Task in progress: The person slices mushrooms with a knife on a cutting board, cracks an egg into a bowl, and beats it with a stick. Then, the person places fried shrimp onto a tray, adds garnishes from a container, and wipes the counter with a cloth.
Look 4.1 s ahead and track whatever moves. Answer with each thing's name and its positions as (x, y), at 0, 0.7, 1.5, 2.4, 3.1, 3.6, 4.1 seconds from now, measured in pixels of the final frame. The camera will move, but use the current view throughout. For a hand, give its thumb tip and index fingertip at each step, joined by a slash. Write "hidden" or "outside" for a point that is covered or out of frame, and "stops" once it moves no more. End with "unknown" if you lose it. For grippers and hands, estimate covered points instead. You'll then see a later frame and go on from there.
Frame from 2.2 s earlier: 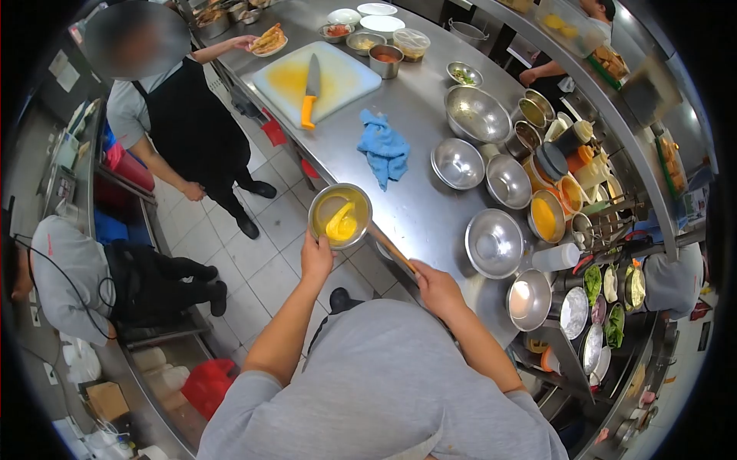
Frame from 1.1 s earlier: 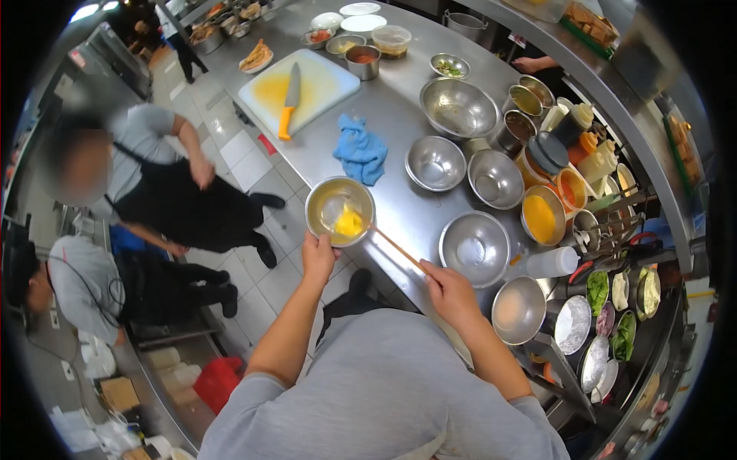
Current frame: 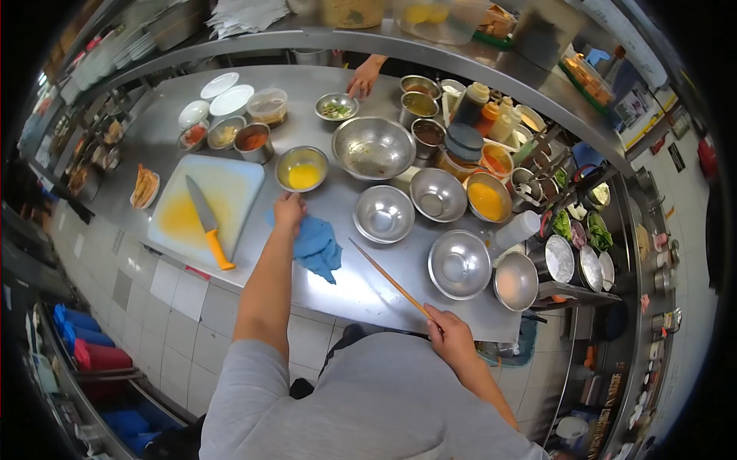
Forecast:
small steel bowl of beaten egg: (302, 170) (356, 97) stops
long wooden stick: (394, 283) (385, 295) (602, 265) hidden hidden hidden hidden
blue cloth: (316, 246) (327, 282) (328, 261) (379, 288) (375, 291) (381, 284) (381, 284)
left hand: (295, 191)/(299, 193) (326, 274)/(314, 262) (346, 265)/(331, 250) (403, 293)/(388, 281) (398, 295)/(386, 282) (323, 313)/(309, 299) (219, 362)/(215, 354)
right hand: (430, 320)/(427, 304) (413, 317)/(406, 307) (590, 284)/(594, 274) (589, 142)/(590, 143) (592, 142)/(589, 147) (653, 196)/(661, 198) (210, 125)/(193, 99)

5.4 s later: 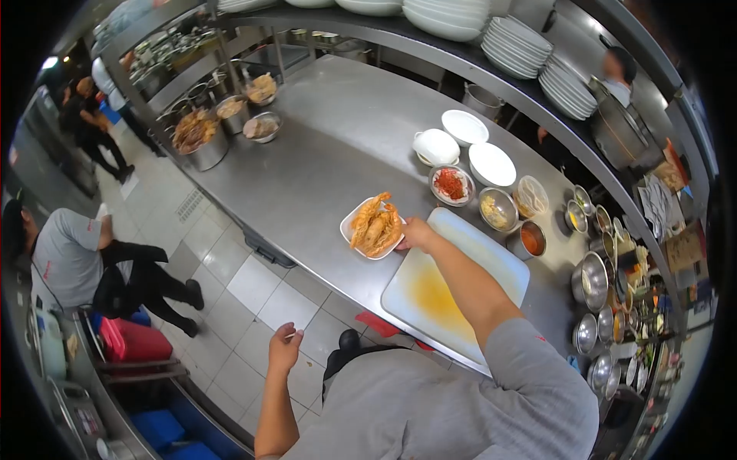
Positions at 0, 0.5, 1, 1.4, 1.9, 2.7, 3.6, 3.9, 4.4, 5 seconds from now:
white tray of fried shrimp: (374, 227) (489, 271) (547, 372) (544, 358) (550, 361) stops
fried shrimp: (367, 215) (496, 254) (561, 368) (556, 349) (563, 351) (573, 326) (543, 319) (542, 320) (540, 323) (553, 328)
fried shrimp: hidden hidden hidden (577, 368) (594, 361) (594, 361) (584, 347) (584, 347) (576, 338) (577, 353)
left hand: (300, 329)/(291, 321) (441, 60)/(446, 56) outside (557, 325)/(557, 319) (556, 349)/(553, 338) (567, 322)/(565, 318) (536, 323)/(533, 315) (568, 329)/(560, 319) (566, 332)/(564, 324) (543, 327)/(542, 304)
right hand: (399, 225)/(397, 225) (511, 287)/(503, 286) (547, 394)/(544, 388) (549, 380)/(544, 378) (562, 371)/(562, 373) (574, 354)/(577, 351) (569, 353)/(574, 347) (570, 352)/(575, 349) (553, 365)/(565, 359) (560, 370)/(574, 353)

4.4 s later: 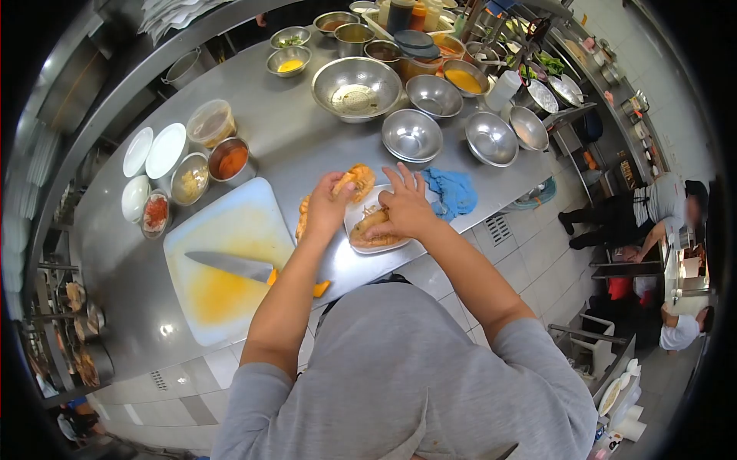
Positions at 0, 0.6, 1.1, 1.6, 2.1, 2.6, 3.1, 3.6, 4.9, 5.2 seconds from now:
fried shrimp: (304, 216) (323, 203) (345, 180) (390, 188) stops
fried shrimp: (358, 181) (369, 202) (376, 223) (383, 211) stops
fried shrimp: (375, 239) (375, 239) (375, 239) (375, 239) (375, 239) (375, 239) (375, 239) (375, 239) (383, 245) (391, 254)
left hand: (351, 181)/(344, 175) (321, 208)/(299, 189) (337, 192)/(328, 174) (366, 194)/(382, 159) (370, 201)/(355, 179) (350, 197)/(332, 172) (363, 196)/(358, 185) (359, 224)/(345, 191) (368, 250)/(360, 238) (374, 259)/(376, 240)
right hand: (373, 232)/(388, 204) (382, 233)/(386, 191) (379, 257)/(377, 209) (404, 188)/(405, 172) (403, 185)/(391, 175) (412, 194)/(419, 171) (388, 214)/(387, 177) (364, 217)/(346, 191) (397, 231)/(409, 222) (399, 226)/(414, 241)

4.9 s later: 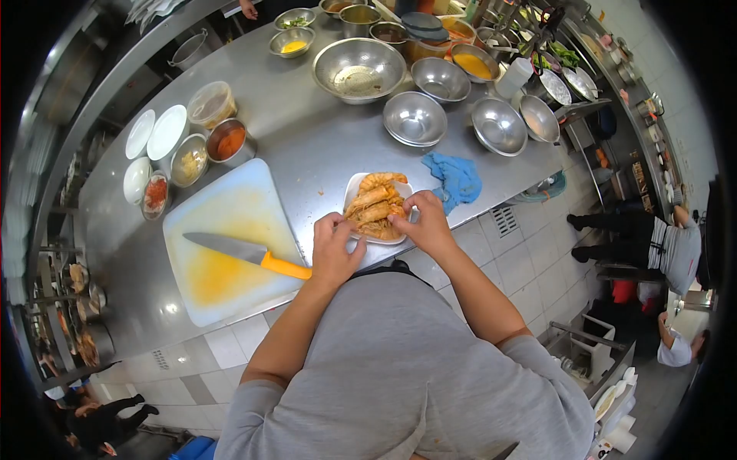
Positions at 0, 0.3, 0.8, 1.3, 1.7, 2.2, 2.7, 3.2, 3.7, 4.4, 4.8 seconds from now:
blue cloth: (455, 179) (455, 179) (455, 179) (455, 179) (455, 179) (455, 179) (455, 179) (455, 179) (446, 178) (408, 253) (297, 207)
white tray of fried shrimp: (378, 208) (378, 208) (378, 208) (378, 208) (378, 208) (378, 208) (378, 208) (378, 208) (378, 208) (378, 208) (374, 186)
fried shrimp: (381, 181) (381, 181) (381, 181) (381, 181) (379, 180) (382, 181) (384, 182) (384, 182) (384, 182) (384, 182) (377, 153)
fried shrimp: (368, 200) (368, 200) (368, 200) (368, 200) (368, 200) (368, 200) (368, 200) (368, 200) (368, 200) (368, 200) (364, 171)
fried shrimp: (378, 231) (385, 241) (385, 223) (384, 219) (384, 219) (384, 219) (384, 219) (384, 219) (384, 219) (384, 219) (368, 206)
left hand: (362, 236)/(354, 223) (367, 245)/(369, 226) (371, 233)/(371, 216) (387, 229)/(370, 182) (389, 227)/(357, 181) (389, 228)/(358, 176) (393, 249)/(365, 174) (394, 242)/(364, 170) (351, 254)/(339, 239) (401, 235)/(400, 238) (292, 194)/(294, 178)
right hand: (393, 217)/(407, 208) (396, 212)/(412, 228) (396, 229)/(405, 211) (389, 190)/(395, 158) (392, 182)/(388, 175) (399, 188)/(395, 174) (377, 213)/(386, 170) (387, 215)/(406, 164) (448, 181)/(458, 159) (407, 248)/(406, 235) (370, 210)/(371, 160)

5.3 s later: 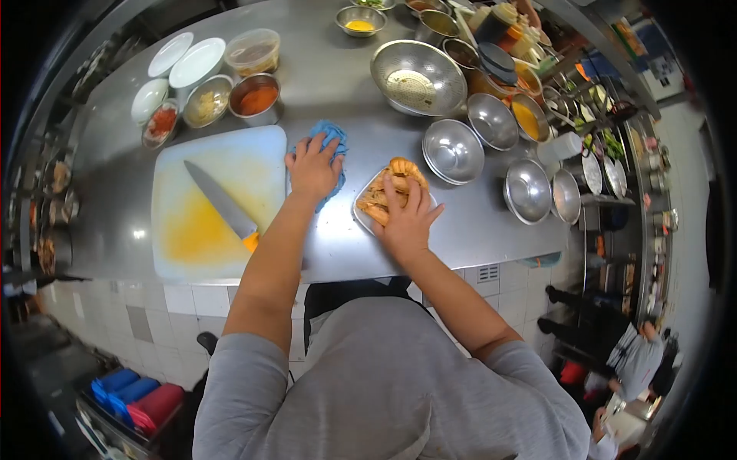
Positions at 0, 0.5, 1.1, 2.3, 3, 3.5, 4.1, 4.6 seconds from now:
blue cloth: (324, 159) (329, 200) (479, 229) (479, 214) (475, 215) (454, 222) (477, 217) (482, 219)
white tray of fried shrimp: (391, 200) (403, 207) (403, 207) (404, 200) (411, 196) stops
fried shrimp: (404, 168) (411, 171) (411, 171) (405, 176) (428, 193) stops
fried shrimp: (373, 212) (383, 228) (383, 228) (416, 220) (454, 223) stops
left hand: (338, 158)/(335, 140) (338, 201)/(331, 187) (469, 240)/(453, 215) (422, 228)/(398, 171) (386, 231)/(345, 211) (398, 231)/(391, 227) (418, 174)/(397, 146) (414, 184)/(401, 159)
right hand: (373, 222)/(387, 176) (448, 238)/(462, 201) (466, 176)/(460, 156) (414, 165)/(406, 158) (460, 225)/(464, 199) (458, 250)/(459, 232) (472, 239)/(474, 228) (420, 180)/(421, 167)

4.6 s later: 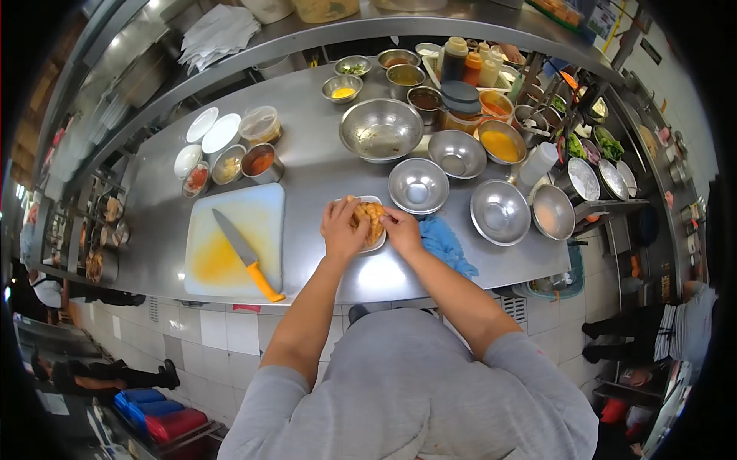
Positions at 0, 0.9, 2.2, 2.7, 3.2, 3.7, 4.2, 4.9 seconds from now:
blue cloth: (446, 245) (430, 243) (438, 253) (446, 250) (457, 247) stops
clear plastic garnish jar: (326, 8) hidden outside (428, 230) (401, 265) (381, 278) (399, 271) (409, 256)
pink jar lid: hidden hidden outside (455, 212) (416, 247) (393, 265) (400, 256) (474, 230)
left hand: (368, 218)/(356, 199) (347, 229)/(336, 215) outside (444, 259)/(412, 189) (414, 293)/(402, 241) (406, 286)/(403, 255) (435, 293)/(412, 235) (384, 251)/(379, 229)
right hand: (380, 215)/(381, 204) (435, 261)/(439, 245) (442, 248)/(451, 226) (436, 259)/(475, 170) (396, 269)/(398, 237) (392, 294)/(372, 269) (405, 283)/(398, 239) (453, 239)/(483, 209)

